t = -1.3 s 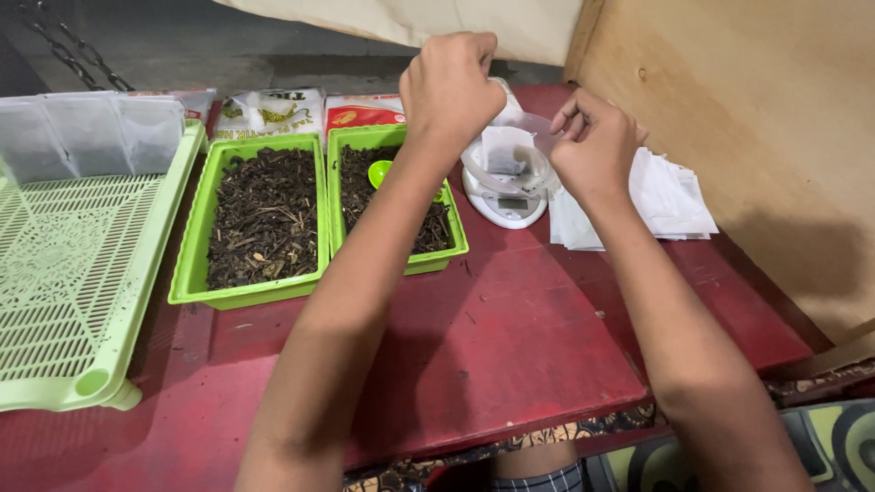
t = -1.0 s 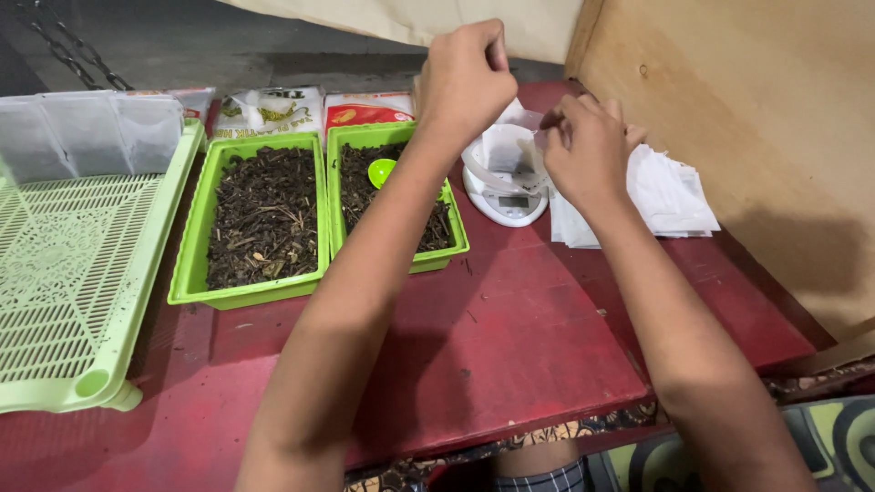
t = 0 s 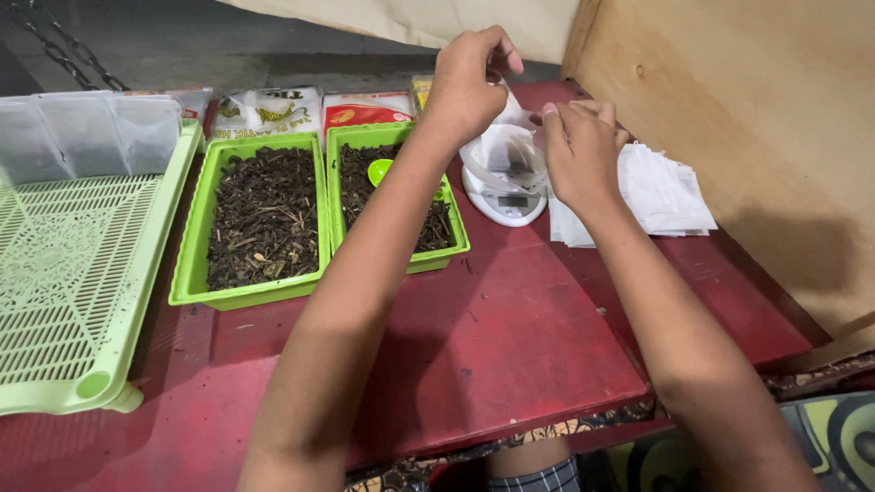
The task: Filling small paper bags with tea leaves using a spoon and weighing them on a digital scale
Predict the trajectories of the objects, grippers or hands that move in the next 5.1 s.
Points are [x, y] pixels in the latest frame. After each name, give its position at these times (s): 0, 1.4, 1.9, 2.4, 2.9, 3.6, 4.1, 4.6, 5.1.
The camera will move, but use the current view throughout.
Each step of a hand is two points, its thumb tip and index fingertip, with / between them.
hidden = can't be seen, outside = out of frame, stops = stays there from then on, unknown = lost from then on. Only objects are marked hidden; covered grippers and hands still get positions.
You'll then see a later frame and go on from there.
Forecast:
white paper tea bag: [507, 149] [507, 149] [507, 149] [507, 149] [510, 128] [515, 102] [529, 102] [519, 117] [523, 107]
left hand: [484, 90]/[516, 75] [491, 83]/[503, 89] [487, 82]/[493, 89] [486, 83]/[490, 92] [490, 104]/[484, 82] [504, 89]/[502, 87] [520, 105]/[520, 91] [512, 122]/[524, 99] [512, 114]/[497, 95]
right hand: [549, 110]/[534, 120] [552, 107]/[519, 124] [546, 111]/[516, 138] [537, 119]/[513, 129] [567, 93]/[530, 114] [548, 102]/[562, 78] [540, 100]/[535, 86] [535, 112]/[532, 112] [540, 107]/[532, 98]

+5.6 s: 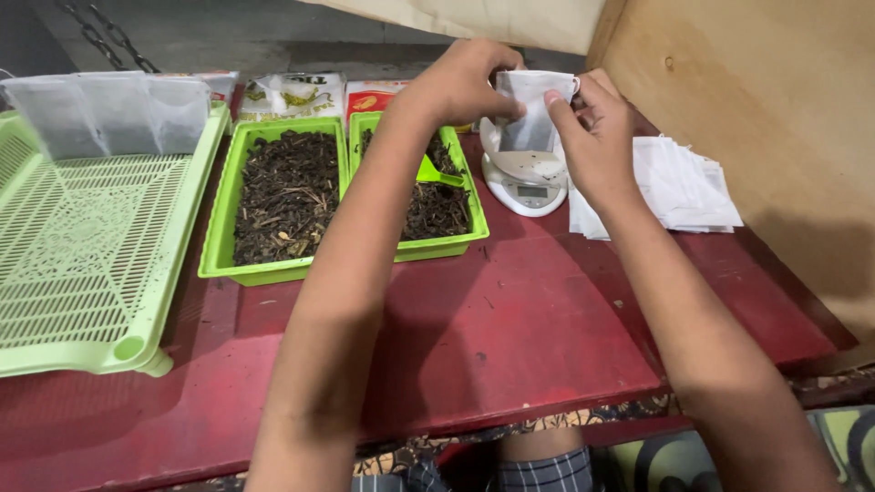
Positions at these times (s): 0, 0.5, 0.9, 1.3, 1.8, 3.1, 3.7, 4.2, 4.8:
white paper tea bag: [532, 111] [467, 97] [272, 98] [149, 119] [144, 125] [181, 127] stops
left hand: [515, 114]/[509, 97] [448, 100]/[455, 84] [254, 85]/[236, 85] [128, 119]/[125, 108] [122, 121]/[110, 118] [177, 156]/[182, 159] [356, 118]/[369, 95] [643, 182]/[646, 166] [640, 166]/[644, 150]
right hand: [551, 91]/[563, 118] [487, 90]/[490, 92] [292, 94]/[286, 83] [167, 101]/[168, 101] [163, 108]/[165, 113] unknown

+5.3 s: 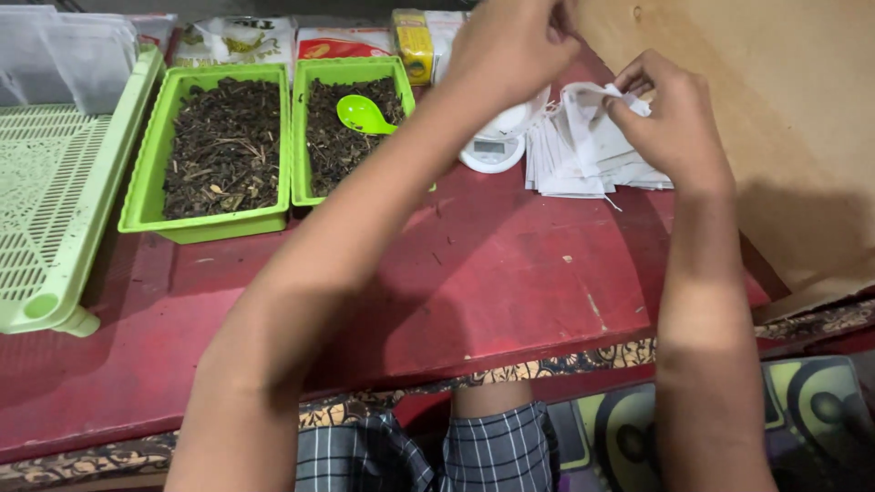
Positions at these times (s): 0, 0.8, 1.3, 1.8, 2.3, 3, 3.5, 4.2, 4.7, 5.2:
white paper tea bag: [591, 120] [436, 117] [308, 23] [314, 108] [321, 117] [293, 97] [292, 96] [290, 92] [284, 85] [285, 84]
green plastic spoon: [368, 118] [368, 118] [368, 118] [368, 118] [368, 118] [369, 117] [375, 77] [384, 116] [369, 97] [356, 109]
left hand: [561, 49]/[564, 42] [440, 79]/[450, 61] [284, 28]/[245, 1] [346, 149]/[307, 47] [352, 141]/[328, 70] [322, 102]/[302, 75] [319, 99]/[294, 70] [313, 93]/[288, 54] [308, 83]/[293, 88] [304, 80]/[289, 86]
right hand: [605, 101]/[613, 91] [457, 95]/[465, 91] [346, 29]/[313, 14] [344, 96]/[324, 76] [343, 116]/[333, 100] [384, 122]/[378, 101] [390, 62]/[399, 57] [385, 94]/[396, 92] [385, 84]/[374, 82] [370, 92]/[352, 77]

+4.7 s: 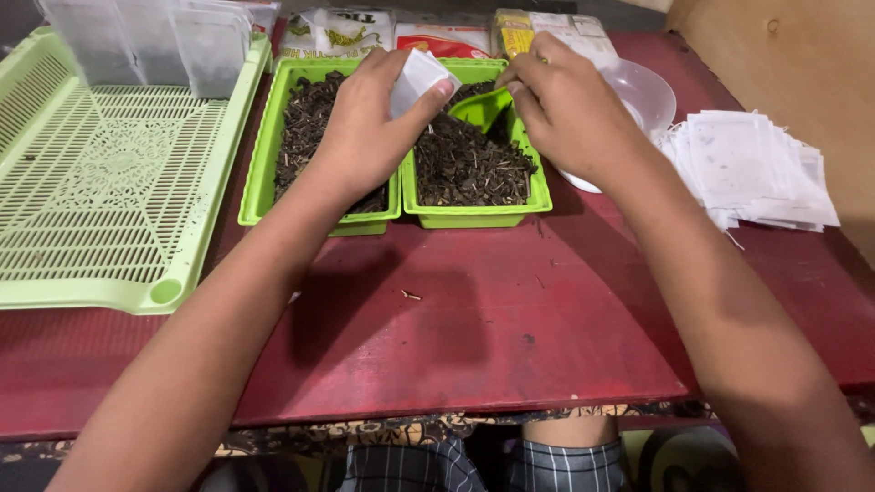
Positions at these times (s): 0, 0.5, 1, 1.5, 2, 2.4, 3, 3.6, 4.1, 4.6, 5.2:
white paper tea bag: [420, 83] [418, 83] [418, 84] [419, 84] [418, 83] [419, 86] [421, 93] [417, 93] [424, 106] [430, 110] [438, 111]
green plastic spoon: [485, 100] [477, 112] [521, 159] [506, 153] [503, 153] [480, 152] [478, 150] [490, 140] [494, 129] [518, 101] [527, 95]
left hand: [448, 84]/[423, 86] [440, 80]/[417, 84] [441, 83]/[416, 88] [442, 82]/[417, 87] [438, 77]/[417, 86] [438, 77]/[414, 88] [435, 72]/[418, 94] [428, 69]/[413, 92] [445, 86]/[425, 77] [456, 100]/[439, 79] [459, 105]/[448, 90]
right hand: [519, 89]/[503, 86] [510, 98]/[493, 81] [550, 115]/[542, 118] [522, 121]/[514, 128] [540, 114]/[520, 117] [512, 128]/[489, 127] [502, 152]/[496, 143] [504, 130]/[509, 115] [511, 117]/[509, 113] [568, 77]/[547, 78] [583, 68]/[561, 70]

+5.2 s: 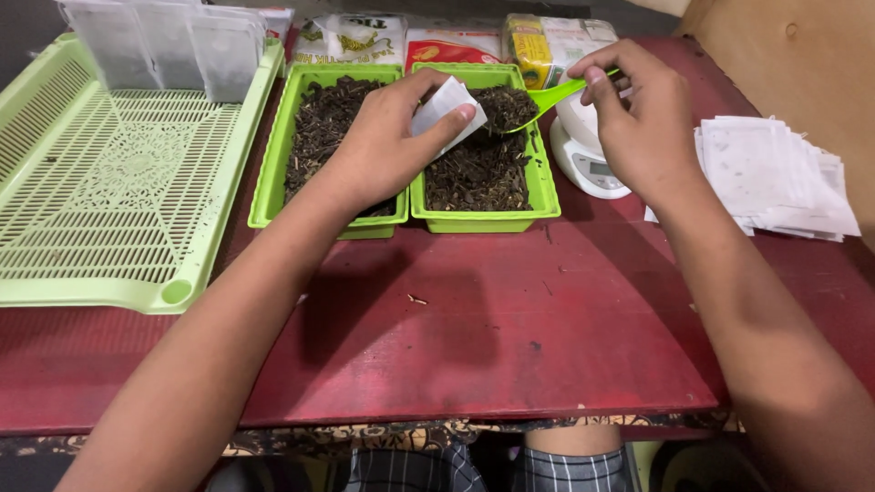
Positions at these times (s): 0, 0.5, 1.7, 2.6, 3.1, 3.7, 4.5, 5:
white paper tea bag: [447, 116] [452, 122] [460, 132] [449, 112] [447, 110] [430, 93] [427, 116] [470, 118]
green plastic spoon: [536, 101] [546, 84] [523, 102] [484, 90] [505, 81] [542, 39] [503, 138] [485, 149]
left hand: [468, 111]/[457, 96] [475, 119]/[465, 105] [487, 180]/[479, 70] [475, 141]/[444, 95] [473, 131]/[448, 94] [456, 100]/[450, 83] [429, 86]/[472, 87] [469, 101]/[477, 62]
right hand: [594, 73]/[572, 76] [615, 48]/[596, 51] [575, 69]/[556, 73] [531, 104]/[503, 95] [567, 76]/[543, 74] [620, 40]/[594, 26] [540, 115]/[532, 104] [493, 130]/[507, 133]

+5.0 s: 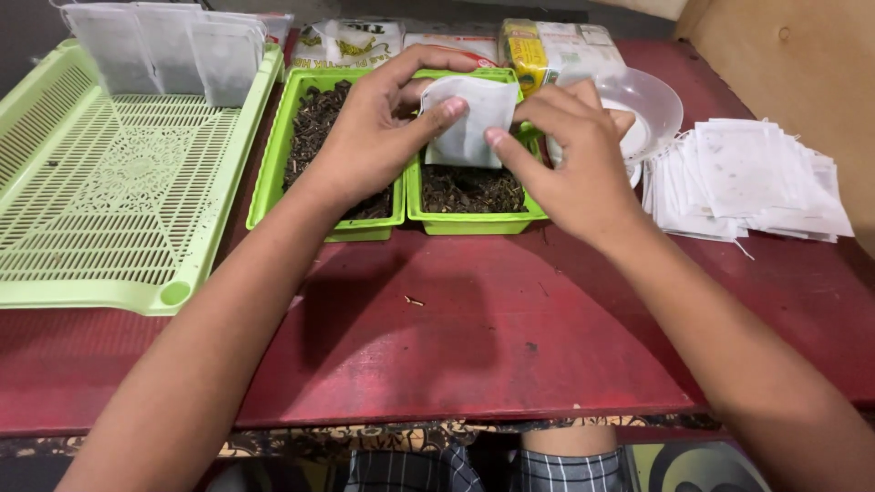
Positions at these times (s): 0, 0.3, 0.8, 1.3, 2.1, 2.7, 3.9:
white paper tea bag: [468, 122] [488, 126] [483, 133] [473, 145] [485, 114] [486, 93] [481, 91]
left hand: [466, 105]/[473, 67] [472, 119]/[472, 98] [476, 122]/[462, 123] [465, 121]/[462, 126] [474, 138]/[482, 94] [468, 121]/[460, 92] [476, 143]/[480, 119]
right hand: [490, 134]/[504, 136] [507, 116]/[530, 145] [504, 118]/[517, 129] [488, 141]/[509, 135] [507, 137]/[507, 120] [483, 150]/[486, 109] [488, 148]/[482, 121]

